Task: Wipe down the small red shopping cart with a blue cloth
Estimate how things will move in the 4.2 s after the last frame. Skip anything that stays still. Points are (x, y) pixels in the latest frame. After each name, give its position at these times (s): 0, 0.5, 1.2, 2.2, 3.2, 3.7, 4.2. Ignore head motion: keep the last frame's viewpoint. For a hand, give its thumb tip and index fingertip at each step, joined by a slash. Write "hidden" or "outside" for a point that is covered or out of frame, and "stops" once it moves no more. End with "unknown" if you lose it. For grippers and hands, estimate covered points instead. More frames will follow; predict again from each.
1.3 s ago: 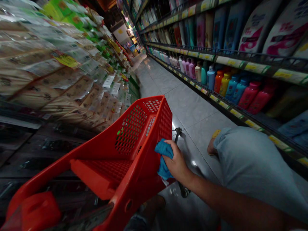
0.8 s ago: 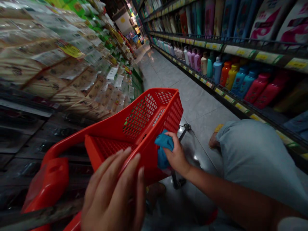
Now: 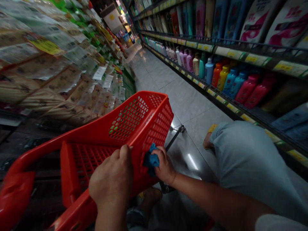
small red shopping cart: (120, 141) (121, 142) (119, 140) (119, 144) (121, 140) (126, 145) (128, 148)
blue cloth: (152, 159) (162, 152) (172, 119) hidden (192, 140) (189, 132) (189, 140)
left hand: (126, 152)/(125, 157) (126, 152)/(126, 159) (151, 126)/(148, 134) (152, 136)/(147, 144) (143, 154)/(140, 159) (190, 146)/(184, 154) (187, 171)/(184, 175)
right hand: (157, 160)/(152, 149) (163, 152)/(165, 144) (173, 119)/(176, 112) unknown

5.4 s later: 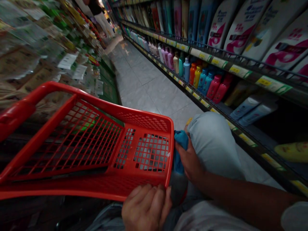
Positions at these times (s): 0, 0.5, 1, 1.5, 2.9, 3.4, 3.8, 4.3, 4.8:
small red shopping cart: (111, 144) (110, 143) (107, 141) (109, 129) hidden hidden hidden (123, 108) (125, 107)
blue cloth: (180, 146) (187, 142) (178, 147) (154, 143) (142, 119) (141, 133) (140, 132) (148, 99) (148, 115)
left hand: (166, 188)/(165, 191) (164, 202)/(164, 207) (172, 185)/(165, 166) (149, 161)/(146, 166) unknown
right hand: (175, 139)/(177, 135) (180, 134)/(181, 133) (170, 143)/(169, 139) (152, 142)/(151, 134) (144, 125)/(142, 115) (143, 140)/(141, 123) (146, 139)/(140, 122) (151, 104)/(152, 90) (151, 121)/(153, 106)

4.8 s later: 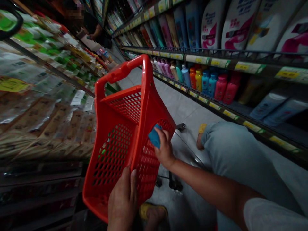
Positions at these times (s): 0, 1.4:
blue cloth: (155, 137) (167, 136)
left hand: (134, 173)/(134, 175) (117, 193)/(117, 184)
right hand: (160, 141)/(158, 126) (173, 139)/(166, 125)

